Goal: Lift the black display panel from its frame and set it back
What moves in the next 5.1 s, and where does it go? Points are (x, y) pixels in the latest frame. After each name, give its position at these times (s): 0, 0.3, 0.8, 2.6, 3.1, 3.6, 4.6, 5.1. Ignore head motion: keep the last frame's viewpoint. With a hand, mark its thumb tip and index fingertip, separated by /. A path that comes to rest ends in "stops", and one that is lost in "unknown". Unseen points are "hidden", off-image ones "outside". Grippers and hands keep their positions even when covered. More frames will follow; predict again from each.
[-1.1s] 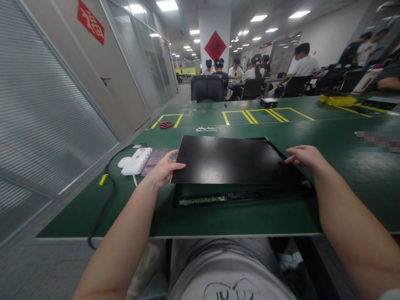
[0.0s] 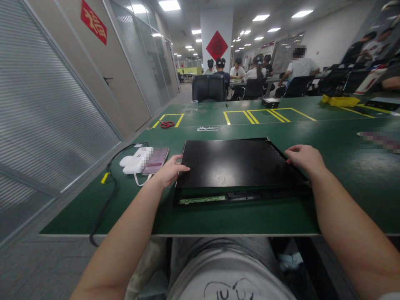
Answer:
left hand: (190, 171)/(185, 157) (192, 169)/(185, 157) (194, 168)/(185, 157) (191, 170)/(189, 162) (208, 194)/(214, 183) (210, 194)/(215, 187) (211, 205)/(216, 197) (209, 202)/(215, 193)
right hand: (287, 155)/(285, 155) (287, 155)/(285, 156) (286, 155)/(285, 156) (286, 155)/(284, 158) (260, 160)/(267, 168) unknown

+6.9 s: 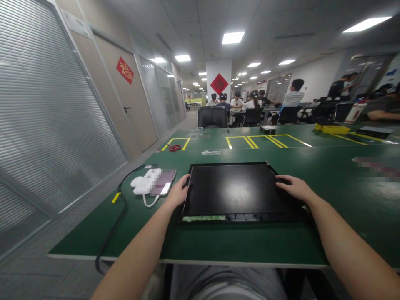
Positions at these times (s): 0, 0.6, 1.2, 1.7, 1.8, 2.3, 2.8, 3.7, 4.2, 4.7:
black display panel: (236, 187) (236, 187) (236, 187) (236, 187) (236, 187) (236, 185) (235, 185) (236, 183) (235, 184) (235, 178)
left hand: (188, 187)/(190, 175) (194, 188)/(194, 181) (193, 189)/(195, 184) (194, 190)/(196, 184) (194, 188)/(195, 183) (191, 181)/(189, 175) (194, 180)/(188, 176) (193, 172)/(193, 174) (199, 184)/(194, 178) (198, 181)/(194, 170)

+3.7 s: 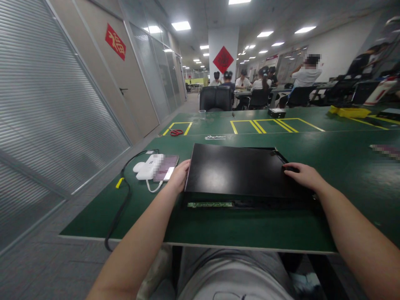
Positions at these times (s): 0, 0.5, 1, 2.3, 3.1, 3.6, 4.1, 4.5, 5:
black display panel: (241, 169) (241, 171) (241, 164) (274, 143) (326, 150) (320, 151) (320, 149) (299, 146) (267, 145)
left hand: (196, 158)/(196, 160) (203, 170)/(197, 164) (201, 168)/(197, 156) (197, 173)/(196, 165) (200, 179)/(200, 172) (200, 179)/(200, 172) (200, 179)/(200, 172) (197, 174)/(198, 167) (197, 161)/(194, 155)
right hand: (284, 171)/(282, 168) (283, 171)/(282, 168) (286, 163)/(289, 164) (312, 152)/(309, 147) (339, 161)/(358, 159) (325, 163)/(344, 160) (329, 160)/(347, 159) (327, 156)/(338, 154) (323, 155)/(322, 144)

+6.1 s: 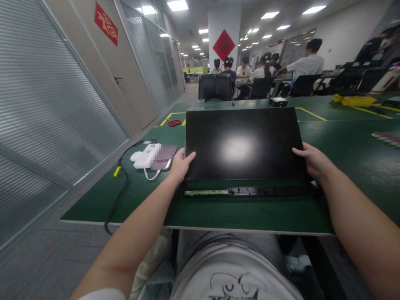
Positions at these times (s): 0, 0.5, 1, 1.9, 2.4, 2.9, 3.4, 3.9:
black display panel: (242, 145) (243, 151) (243, 154) stops
left hand: (198, 153)/(192, 152) (200, 157)/(194, 149) (200, 158)/(194, 151) (201, 161)/(194, 155) (202, 161)/(194, 152) stops
right hand: (289, 153)/(289, 144) (289, 154)/(288, 149) (286, 155)/(285, 151) (284, 157)/(283, 147) (284, 157)/(283, 149) stops

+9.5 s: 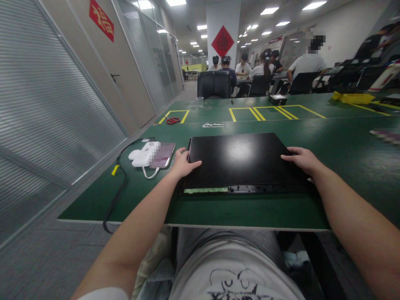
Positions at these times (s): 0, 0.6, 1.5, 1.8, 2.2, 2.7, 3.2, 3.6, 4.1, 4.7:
right hand: (279, 156)/(282, 151) (280, 157)/(282, 152) (280, 157)/(283, 153) (279, 157)/(284, 152) (279, 157)/(284, 155) (280, 158)/(280, 157) (287, 155)/(286, 153) (283, 158)/(281, 156) stops

